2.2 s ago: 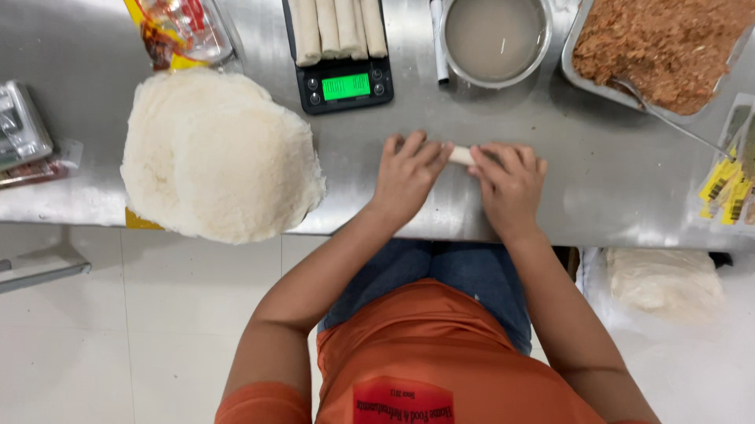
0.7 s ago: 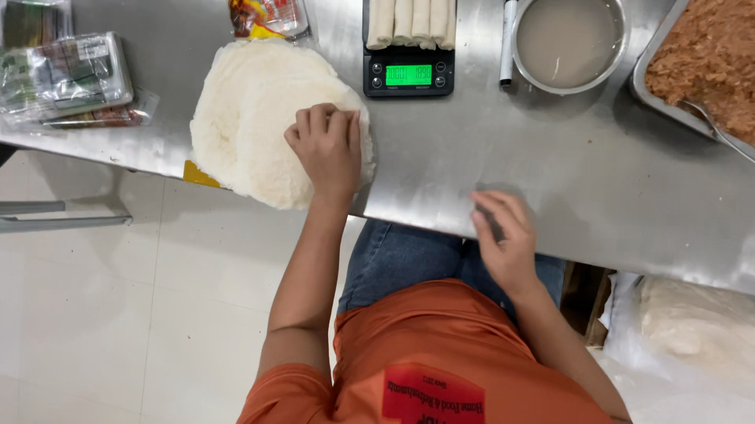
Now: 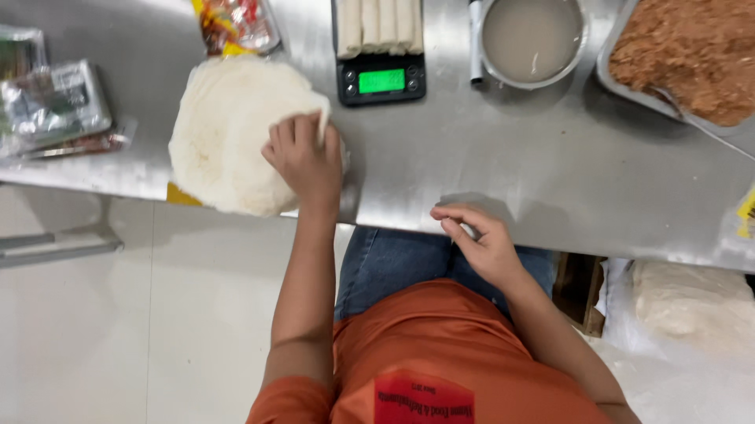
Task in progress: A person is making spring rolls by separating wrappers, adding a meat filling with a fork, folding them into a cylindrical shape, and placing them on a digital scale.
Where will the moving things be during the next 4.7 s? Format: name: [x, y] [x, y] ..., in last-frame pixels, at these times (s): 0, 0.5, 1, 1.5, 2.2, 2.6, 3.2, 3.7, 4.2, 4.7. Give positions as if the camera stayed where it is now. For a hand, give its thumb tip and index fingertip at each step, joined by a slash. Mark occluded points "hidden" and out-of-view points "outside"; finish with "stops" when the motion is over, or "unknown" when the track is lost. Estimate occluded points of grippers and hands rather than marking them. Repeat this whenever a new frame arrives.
small stack of round white wrappers: [281, 144] [495, 183] [500, 169] [503, 171] [473, 186] [491, 174] [495, 177] [504, 185] [512, 195] [510, 202]
left hand: [334, 134]/[327, 126] [408, 176]/[436, 183] [455, 199]/[454, 186] [468, 203]/[472, 185] [400, 161]/[453, 163] [440, 198]/[438, 196] [449, 208]/[452, 208] [443, 216]/[451, 201] [449, 231]/[456, 208] [454, 219]/[478, 190]
right hand: [448, 222]/[436, 212] [598, 167]/[559, 150] [469, 201]/[464, 199] [485, 202]/[482, 199] [487, 249]/[491, 256] [472, 219]/[465, 205] [472, 195]/[465, 210] [488, 210]/[484, 219] [490, 229]/[477, 213] [552, 207]/[540, 190]

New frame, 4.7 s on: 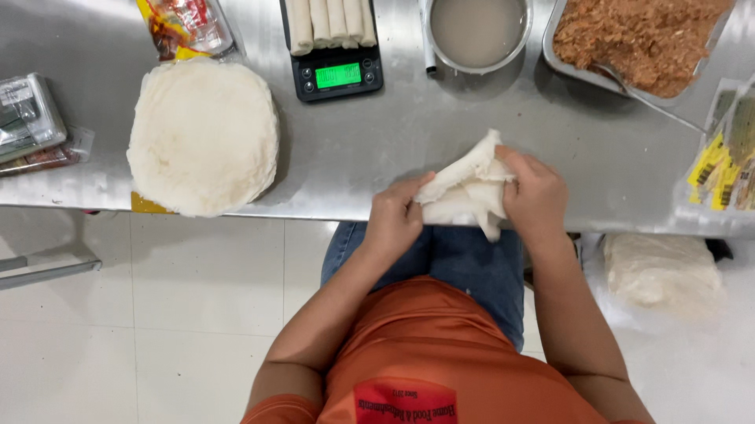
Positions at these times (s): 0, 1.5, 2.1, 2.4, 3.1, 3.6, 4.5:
small stack of round white wrappers: [470, 186] [221, 141] stops
left hand: [417, 208]/[436, 177] [400, 189]/[410, 183] [408, 210]/[412, 201] [402, 208]/[409, 199] [420, 219]/[423, 216] [427, 197]/[431, 187] [421, 198]/[427, 180]
right hand: [510, 187]/[497, 172] [446, 254]/[435, 206] [429, 207]/[422, 201] [435, 207]/[431, 187] [429, 207]/[426, 213] [460, 185]/[458, 181] [477, 188]/[464, 181]

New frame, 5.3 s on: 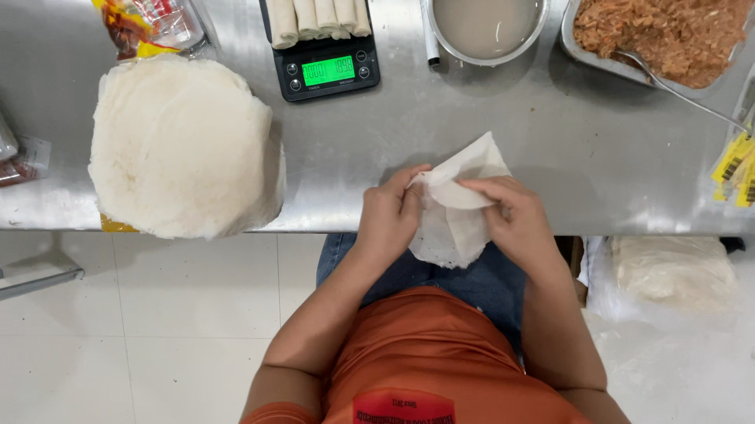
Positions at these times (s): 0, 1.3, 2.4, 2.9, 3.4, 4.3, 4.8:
thin white spring roll wrapper: [460, 198] [457, 194] [489, 177] [494, 198] [468, 204] [484, 204] [484, 205]
left hand: [416, 199]/[434, 173] [438, 181]/[442, 181] [462, 204]/[458, 181] [462, 253]/[469, 183] [438, 239]/[420, 193] [444, 210]/[446, 155] [452, 216]/[477, 196]
right hand: [474, 211]/[458, 188] [467, 196]/[473, 185] [496, 198]/[500, 182] [536, 220]/[558, 185] [471, 191]/[471, 192] [523, 185]/[515, 177] [487, 214]/[490, 193]

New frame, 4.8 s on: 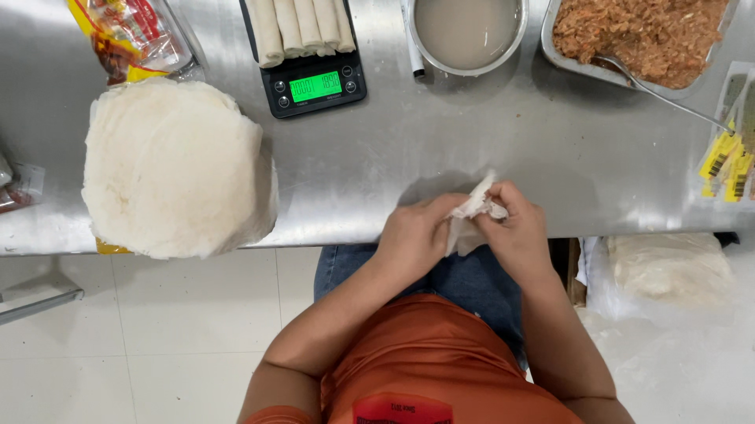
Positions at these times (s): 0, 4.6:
thin white spring roll wrapper: [473, 212] [457, 171]
left hand: [442, 225]/[466, 204] [437, 200]/[445, 177]
right hand: [477, 221]/[479, 200] [501, 170]/[512, 175]

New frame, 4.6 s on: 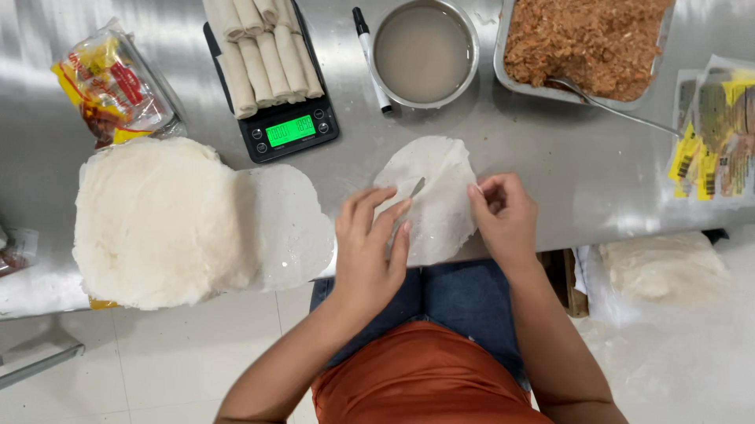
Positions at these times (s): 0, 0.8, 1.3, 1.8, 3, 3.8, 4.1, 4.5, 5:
thin white spring roll wrapper: [427, 198] [436, 206] [436, 206] [436, 206] [436, 196] [433, 193] [440, 192] [431, 195] [441, 191]
metal fork: [613, 112] [613, 112] [658, 66] [624, 98] [619, 123] stops
left hand: [405, 229]/[410, 208] [410, 252]/[428, 233] [427, 284]/[438, 268] [415, 272]/[433, 265] [437, 226]/[434, 217] [388, 236]/[391, 227] [409, 233]/[412, 223] [386, 231]/[393, 220] [420, 233]/[435, 225]
right hand: [473, 192]/[484, 196] [572, 159]/[574, 150] [709, 96]/[661, 78] [634, 114]/[628, 104] [494, 202]/[484, 201] [437, 227]/[417, 220] [439, 230]/[417, 225] [436, 229]/[408, 226] [466, 229]/[460, 207]

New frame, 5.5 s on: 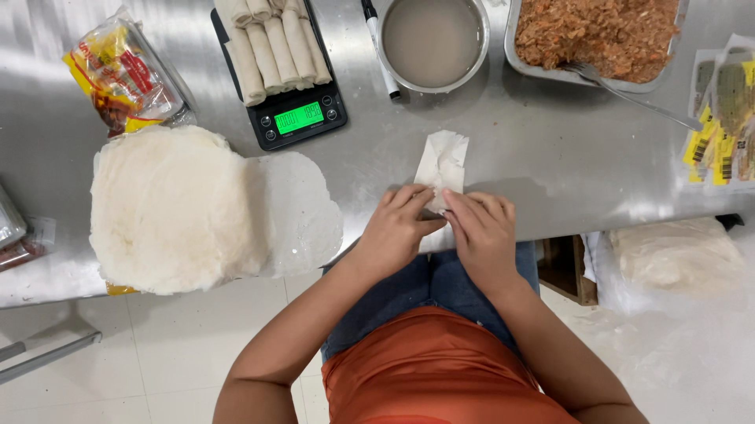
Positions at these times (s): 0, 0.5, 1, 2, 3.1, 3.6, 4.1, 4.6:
thin white spring roll wrapper: [442, 177] [443, 166] [439, 174] [434, 191] [439, 187] [437, 181] [442, 178] [267, 60]
left hand: [432, 223]/[443, 227] [427, 184]/[430, 185] [421, 199]/[431, 194] [425, 231]/[442, 205] [439, 204]/[447, 199] [427, 178]/[424, 176] [428, 191]/[429, 186] [281, 98]/[267, 91]
right hand: [449, 219]/[445, 201] [459, 188]/[457, 189] [456, 201]/[446, 189] [509, 132]/[467, 109] [499, 205]/[456, 184] [456, 188]/[449, 187] [455, 194]/[448, 180] [454, 202]/[457, 177]

